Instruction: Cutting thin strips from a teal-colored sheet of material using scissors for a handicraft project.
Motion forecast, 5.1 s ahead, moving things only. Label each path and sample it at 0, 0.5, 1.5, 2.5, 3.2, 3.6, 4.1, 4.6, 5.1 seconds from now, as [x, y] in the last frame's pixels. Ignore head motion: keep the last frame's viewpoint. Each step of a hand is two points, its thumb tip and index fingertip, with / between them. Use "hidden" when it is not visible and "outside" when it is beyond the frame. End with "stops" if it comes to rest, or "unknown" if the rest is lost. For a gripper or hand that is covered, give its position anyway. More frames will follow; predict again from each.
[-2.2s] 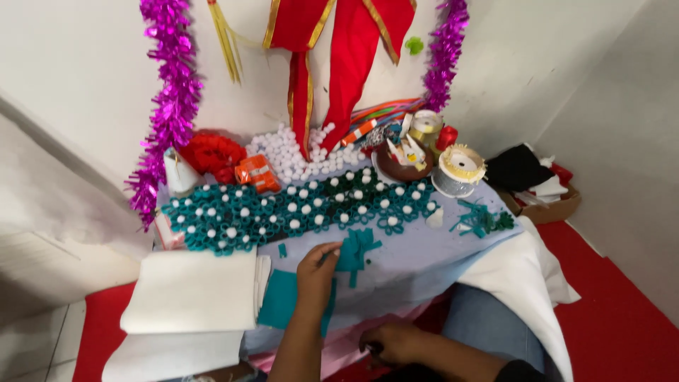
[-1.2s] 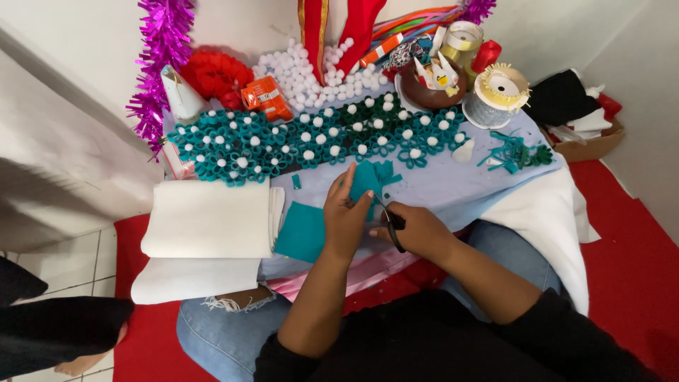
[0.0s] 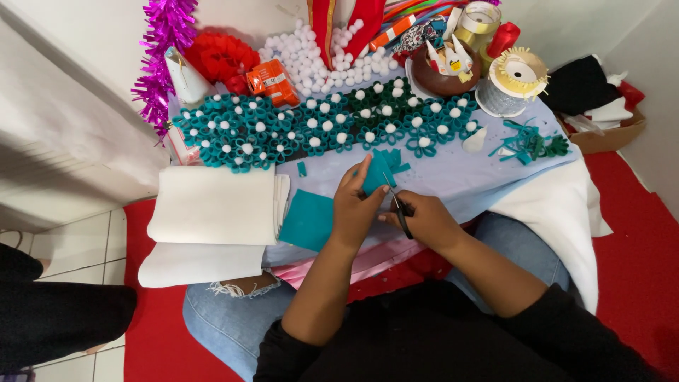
black-handled scissors: [398, 206] [400, 201] [398, 193] [410, 189] [397, 204] [396, 204] [396, 204] [399, 199] [399, 208]
left hand: [382, 186]/[365, 153] [388, 189]/[372, 155] [390, 189]/[375, 155] [365, 182]/[366, 160] [371, 180]/[360, 157] [377, 181]/[363, 158] stops
right hand: [381, 213]/[390, 212] [380, 210]/[392, 203] [382, 204]/[394, 201] [392, 207]/[407, 171] [381, 217]/[390, 207] stops

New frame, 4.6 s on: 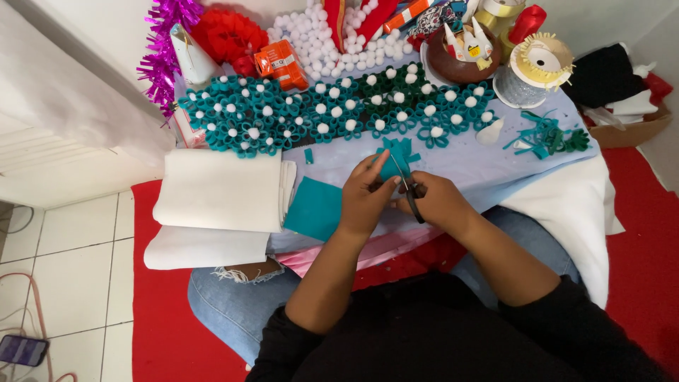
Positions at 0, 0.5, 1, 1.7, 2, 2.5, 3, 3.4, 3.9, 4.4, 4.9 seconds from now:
black-handled scissors: [408, 191] [408, 200] [409, 190] [411, 186] [414, 193] [407, 202] [408, 200] [409, 194] [409, 188] [412, 189] [406, 204]
right hand: [387, 200]/[401, 194] [391, 203]/[399, 197] [391, 194]/[401, 198] [393, 192]/[405, 197] [396, 202]/[403, 198] [387, 207]/[397, 204] [391, 206]/[399, 205] [392, 198]/[403, 201] [389, 194]/[399, 192] [396, 198]/[403, 197] [389, 214]/[399, 208]

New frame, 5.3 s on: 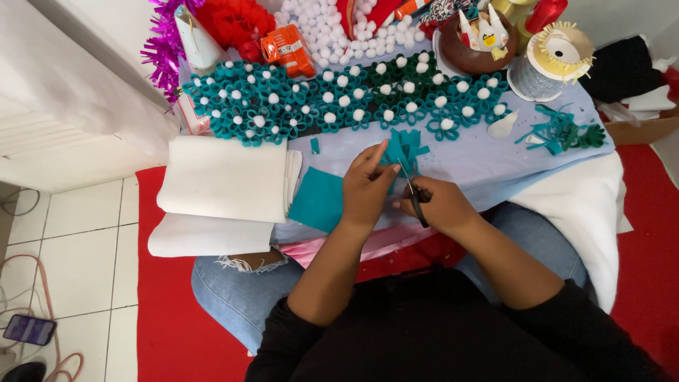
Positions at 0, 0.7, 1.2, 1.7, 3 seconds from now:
black-handled scissors: [413, 194] [416, 189] [415, 187] [414, 180] [453, 174]
right hand: [397, 202]/[405, 199] [397, 196]/[406, 192] [398, 193]/[407, 190] [393, 187]/[405, 186] [425, 182]/[434, 165]

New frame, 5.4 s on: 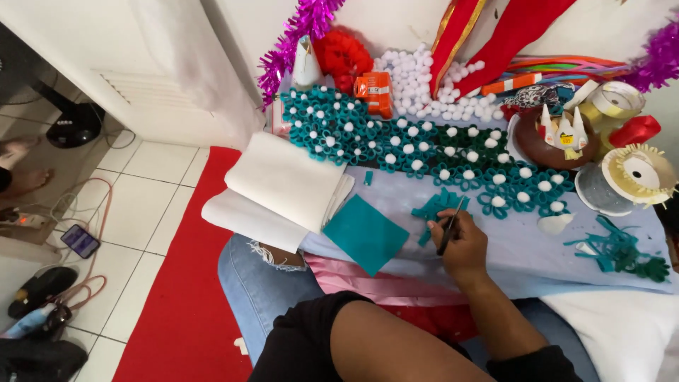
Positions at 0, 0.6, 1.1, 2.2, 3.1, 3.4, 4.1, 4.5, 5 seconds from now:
black-handled scissors: [450, 227] [449, 231] [450, 232] [490, 227] [478, 220] stops
left hand: [506, 323]/[527, 324] [458, 303]/[471, 310] unknown
right hand: [432, 223]/[440, 218] [432, 225]/[441, 219] [432, 226]/[441, 221] [472, 219]/[485, 211] [458, 208]/[472, 203] stops

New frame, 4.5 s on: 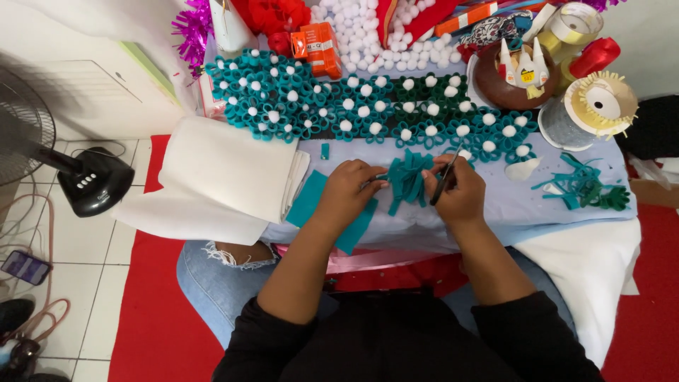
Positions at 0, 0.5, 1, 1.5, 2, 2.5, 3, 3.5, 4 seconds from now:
small teal felt piece: [379, 178] [377, 179] [378, 180] [373, 174] [373, 178] [376, 183] [373, 181] [365, 173] [369, 163]
left hand: [383, 182]/[384, 172] [385, 181]/[383, 172] [383, 183]/[384, 174] [378, 178]/[381, 169] [382, 183]/[382, 172] [383, 184]/[386, 177] [381, 180]/[384, 174] [371, 171]/[373, 166] [379, 177]/[386, 170]

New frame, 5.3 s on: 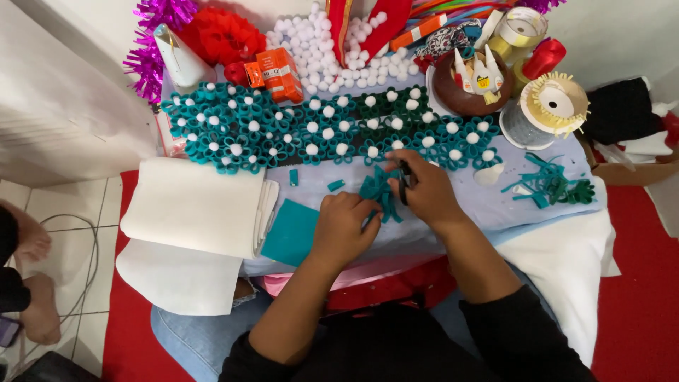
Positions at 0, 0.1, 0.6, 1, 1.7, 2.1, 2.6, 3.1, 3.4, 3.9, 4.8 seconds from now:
black-handled scissors: [403, 180] [394, 178] [392, 173] [428, 171] [410, 205] [408, 197] stops
left hand: [379, 215]/[378, 212] [377, 217]/[378, 212] [368, 214]/[378, 210] [366, 208]/[377, 203] [371, 198]/[368, 181] [376, 205]/[373, 183] [375, 203]/[374, 190] [373, 202]/[370, 186] [372, 200]/[373, 192] stops
right hand: [386, 180]/[388, 155] [384, 182]/[377, 152] [381, 179]/[380, 155] [411, 165]/[419, 150] [390, 191]/[398, 186] [380, 199]/[389, 188] [387, 192]/[396, 183] stops

